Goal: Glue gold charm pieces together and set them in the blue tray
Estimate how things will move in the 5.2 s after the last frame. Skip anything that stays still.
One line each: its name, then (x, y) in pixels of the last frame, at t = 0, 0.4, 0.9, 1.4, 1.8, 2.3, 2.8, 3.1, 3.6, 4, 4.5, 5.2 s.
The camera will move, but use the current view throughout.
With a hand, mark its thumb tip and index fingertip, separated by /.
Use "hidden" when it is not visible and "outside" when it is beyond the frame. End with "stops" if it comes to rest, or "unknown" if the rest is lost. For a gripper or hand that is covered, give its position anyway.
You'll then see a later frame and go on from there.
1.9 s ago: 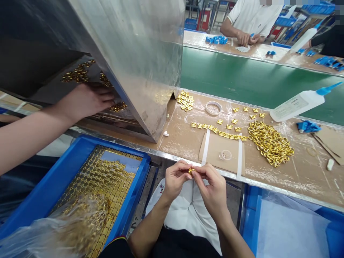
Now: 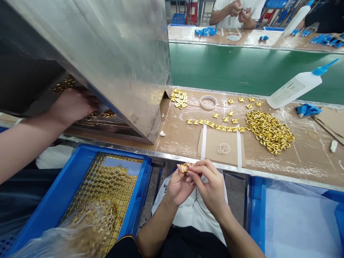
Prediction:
gold ring charm with square base: (185, 168) (186, 169) (183, 171) (184, 168) (183, 169) (182, 168) (179, 173) (181, 176) (190, 181) (191, 179) (192, 183) (190, 183)
left hand: (185, 159)/(186, 171) (184, 160)/(186, 173) (179, 168)/(185, 176) (181, 161)/(184, 173) (179, 160)/(182, 172) (181, 158)/(182, 168) (175, 165)/(180, 175) (188, 180)/(182, 182) (193, 183)/(194, 183) (195, 182)/(196, 182) (192, 184)/(197, 188) (193, 185)/(190, 192)
right hand: (192, 169)/(187, 171) (192, 170)/(188, 171) (191, 172)/(187, 174) (190, 170)/(186, 168) (188, 171)/(186, 171) (187, 170)/(185, 171) (184, 173)/(182, 173) (188, 179)/(185, 174) (195, 183)/(191, 177) (195, 180)/(190, 175) (196, 181)/(191, 177) (195, 181)/(188, 180)

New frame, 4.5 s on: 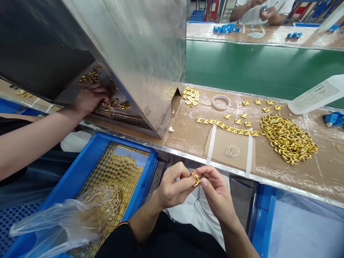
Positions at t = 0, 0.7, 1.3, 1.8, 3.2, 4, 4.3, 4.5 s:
gold ring charm with square base: (196, 180) (194, 180) (194, 180) (193, 179) (195, 178) (193, 177) (190, 173) (193, 177)
left hand: (196, 181)/(201, 185) (198, 182)/(193, 188) (198, 183)/(192, 187) (196, 181)/(193, 187) (201, 182)/(195, 187) (197, 181)/(190, 183) (190, 178)/(187, 178) (193, 181)/(188, 180)
right hand: (201, 178)/(195, 174) (199, 178)/(193, 177) (197, 183)/(193, 178) (198, 179)/(192, 176) (198, 179)/(194, 176) (195, 182)/(194, 176) (196, 174)/(192, 171) (197, 173)/(194, 175)

